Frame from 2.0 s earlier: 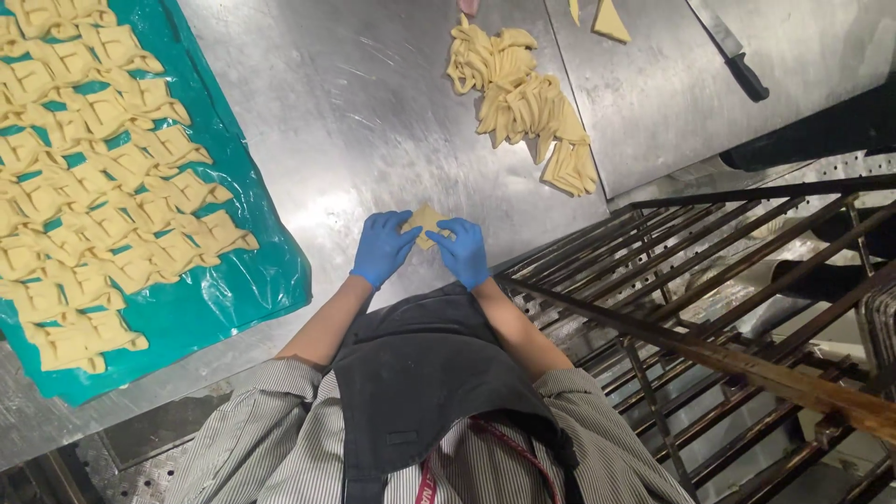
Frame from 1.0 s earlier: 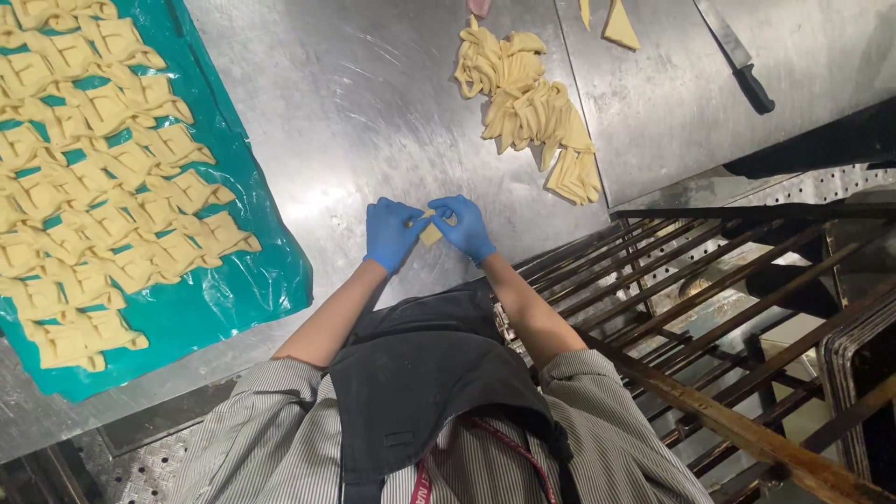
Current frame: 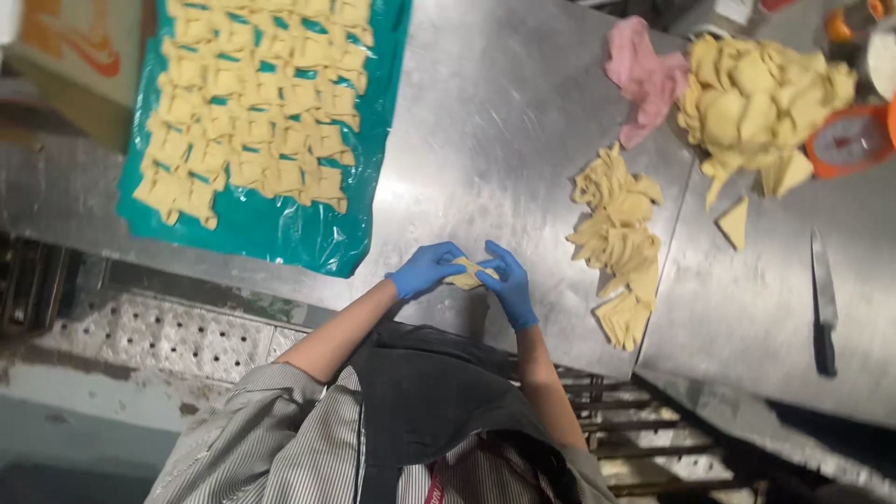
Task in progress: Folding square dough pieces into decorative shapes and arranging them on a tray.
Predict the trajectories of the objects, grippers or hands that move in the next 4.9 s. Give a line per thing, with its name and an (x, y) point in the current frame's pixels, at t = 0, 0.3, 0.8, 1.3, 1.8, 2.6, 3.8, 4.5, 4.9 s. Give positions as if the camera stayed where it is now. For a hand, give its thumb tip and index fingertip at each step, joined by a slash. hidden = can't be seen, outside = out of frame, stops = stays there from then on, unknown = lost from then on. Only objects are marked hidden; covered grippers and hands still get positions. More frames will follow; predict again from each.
square dough piece: (468, 273) (272, 219) (217, 200) (206, 212) stops
square dough piece: hidden hidden hidden hidden (611, 319) (624, 331) (441, 251) stops
left hand: (461, 269)/(464, 261) (262, 226)/(260, 215) (220, 208)/(211, 198) (390, 205)/(389, 193) (499, 278)/(496, 277) (501, 264)/(495, 260) (427, 250)/(427, 237) (428, 261)/(440, 254) (432, 271)/(439, 263)
right hand: (474, 276)/(482, 248) (459, 261)/(456, 239) (461, 277)/(459, 261) (502, 271)/(507, 256) (631, 329)/(647, 326) (641, 335)/(636, 334) (456, 255)/(465, 246) (458, 266)/(449, 257) (460, 276)/(446, 263)

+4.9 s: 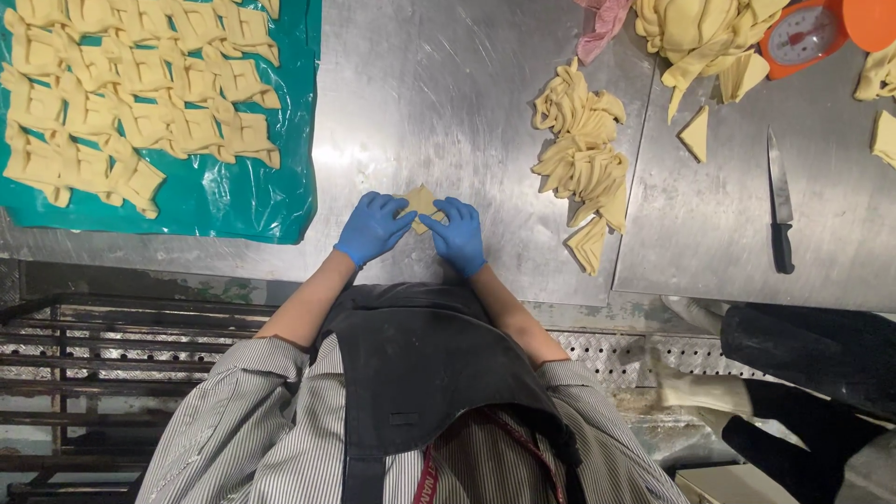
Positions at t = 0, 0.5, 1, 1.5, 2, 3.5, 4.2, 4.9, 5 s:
square dough piece: (419, 207) (419, 207) (422, 205) (424, 207) (428, 208) (188, 176) stops
left hand: (407, 225)/(413, 216) (412, 235)/(412, 227) (415, 193)/(413, 191) (414, 193)/(416, 188) (420, 195)/(413, 191) (238, 184)/(224, 182) (427, 192)/(427, 182) stops
right hand: (437, 227)/(420, 216) (421, 233)/(425, 223) (427, 195)/(430, 186) (411, 221)/(425, 186) (410, 224)/(434, 179) (480, 232)/(489, 214) (593, 230)/(613, 229) stops

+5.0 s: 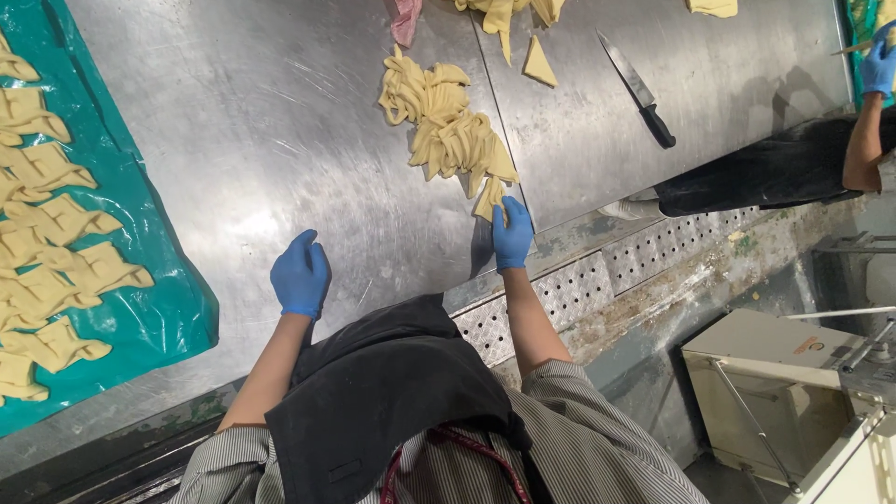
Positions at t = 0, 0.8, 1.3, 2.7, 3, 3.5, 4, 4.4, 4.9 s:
square dough piece: (491, 199) (355, 217) (341, 234) (346, 243) (343, 245) (350, 256) (345, 247) stops
left hand: (316, 244)/(314, 233) (349, 231)/(345, 217) (328, 236)/(331, 226) (323, 243)/(322, 231) (324, 252)/(311, 232) (338, 250)/(342, 242) (335, 276)/(346, 264) (348, 280)/(345, 272) (343, 243)/(341, 241)
right hand: (493, 207)/(505, 197) (359, 238)/(357, 226) (344, 255)/(346, 238) (374, 237)/(374, 217) (358, 249)/(363, 225) (355, 240)/(346, 232) (368, 260)/(347, 259) (359, 275)/(358, 265) (352, 242)/(350, 230)

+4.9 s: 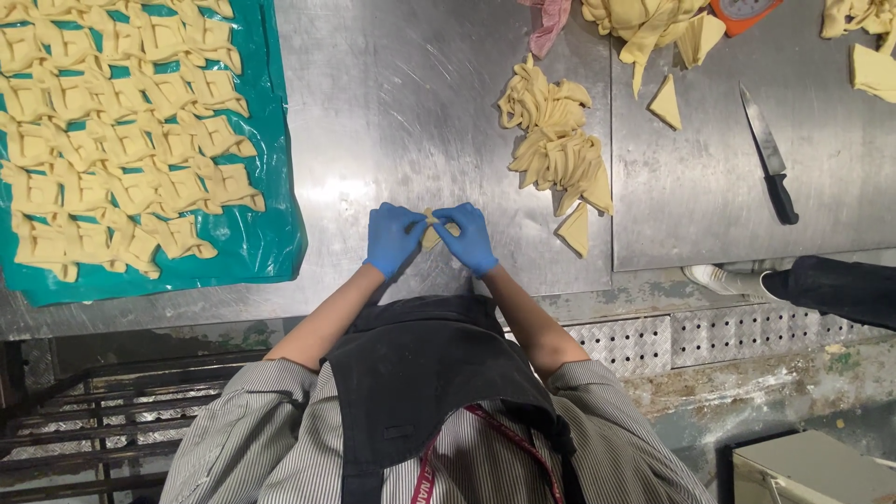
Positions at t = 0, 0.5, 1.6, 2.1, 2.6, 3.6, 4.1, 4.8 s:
square dough piece: (431, 228) (435, 229) (358, 232) (237, 238) (226, 245) (240, 227) (238, 237) hidden
left hand: (426, 224)/(424, 222) (424, 220)/(428, 212) (347, 234)/(350, 220) (235, 244)/(218, 237) (233, 260)/(217, 263) (241, 230)/(243, 232) (249, 257)/(246, 264) (523, 307)/(523, 294)
right hand: (433, 226)/(435, 213) (424, 244)/(431, 210) (449, 236)/(459, 210) (441, 237)/(449, 215) (442, 235)/(449, 213) (441, 234)/(449, 215) (440, 238)/(448, 217) (546, 303)/(545, 317)

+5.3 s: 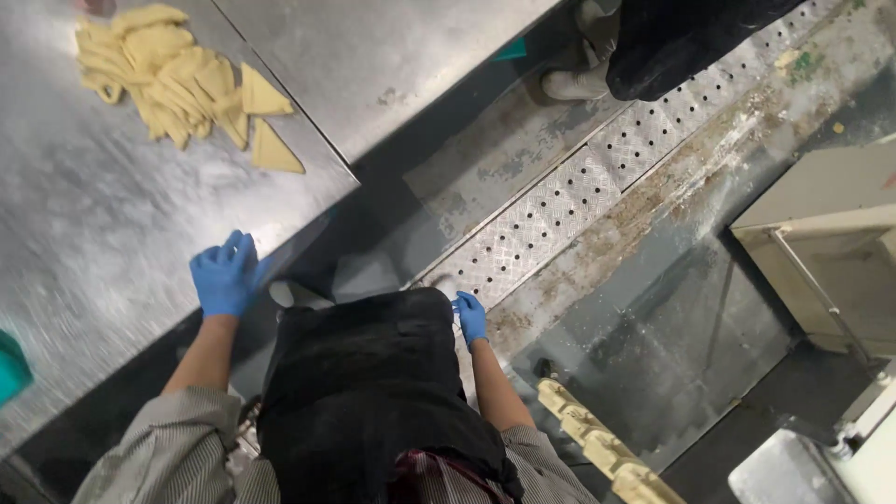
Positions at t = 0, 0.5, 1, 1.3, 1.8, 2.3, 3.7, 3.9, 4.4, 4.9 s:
green plastic sheet: hidden hidden hidden hidden outside outside (213, 410) (193, 348) (240, 289) (43, 391)
left hand: (264, 257)/(250, 238) (274, 303)/(267, 302) (230, 344)/(218, 337) (78, 361)/(52, 360) outside outside outside outside outside outside
right hand: (458, 297)/(456, 291) (507, 273)/(505, 273) (340, 250)/(340, 244) (106, 243)/(65, 227) outside outside (150, 288)/(162, 286) (155, 222)/(160, 220) (241, 187)/(253, 173) outside

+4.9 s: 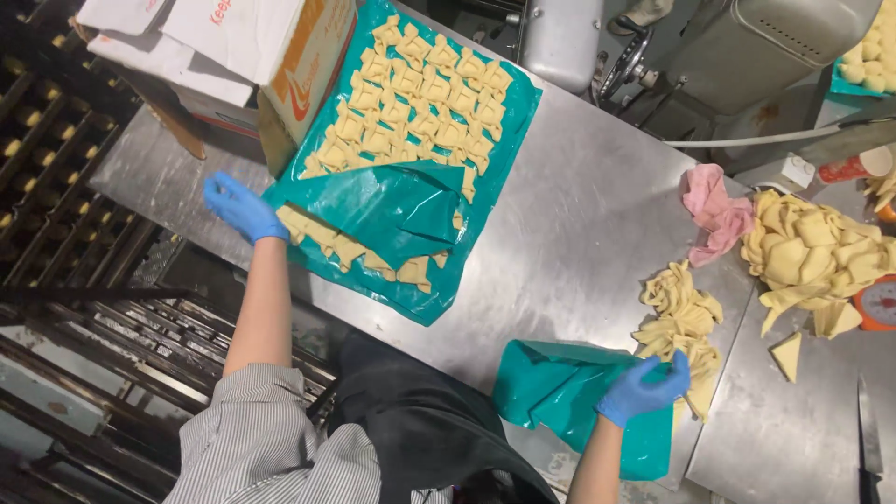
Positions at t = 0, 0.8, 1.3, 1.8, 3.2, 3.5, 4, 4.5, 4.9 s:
green-lined tray of folded pastries: (399, 154) (390, 180) (398, 191) (410, 186) stops
green plastic sheet: (385, 210) (385, 210) (385, 210) (372, 221) (495, 115) (501, 80) (467, 114) (469, 125) (568, 237)
green plastic sheet: (574, 399) (552, 369) stops
left hand: (219, 175)/(212, 177) (261, 215)/(284, 224) (265, 207)/(273, 225) (342, 173)/(343, 153) (439, 59)/(445, 48) (449, 22)/(469, 7) outside (359, 21)/(383, 15) (424, 288)/(443, 283)
right hand: (656, 356)/(674, 353) (463, 260)/(450, 285) (434, 296)/(455, 283) (423, 203)/(429, 181) (606, 113)/(617, 99) (541, 119)/(586, 92) (562, 148)/(574, 122) (638, 174)/(633, 156) (705, 233)/(737, 240)

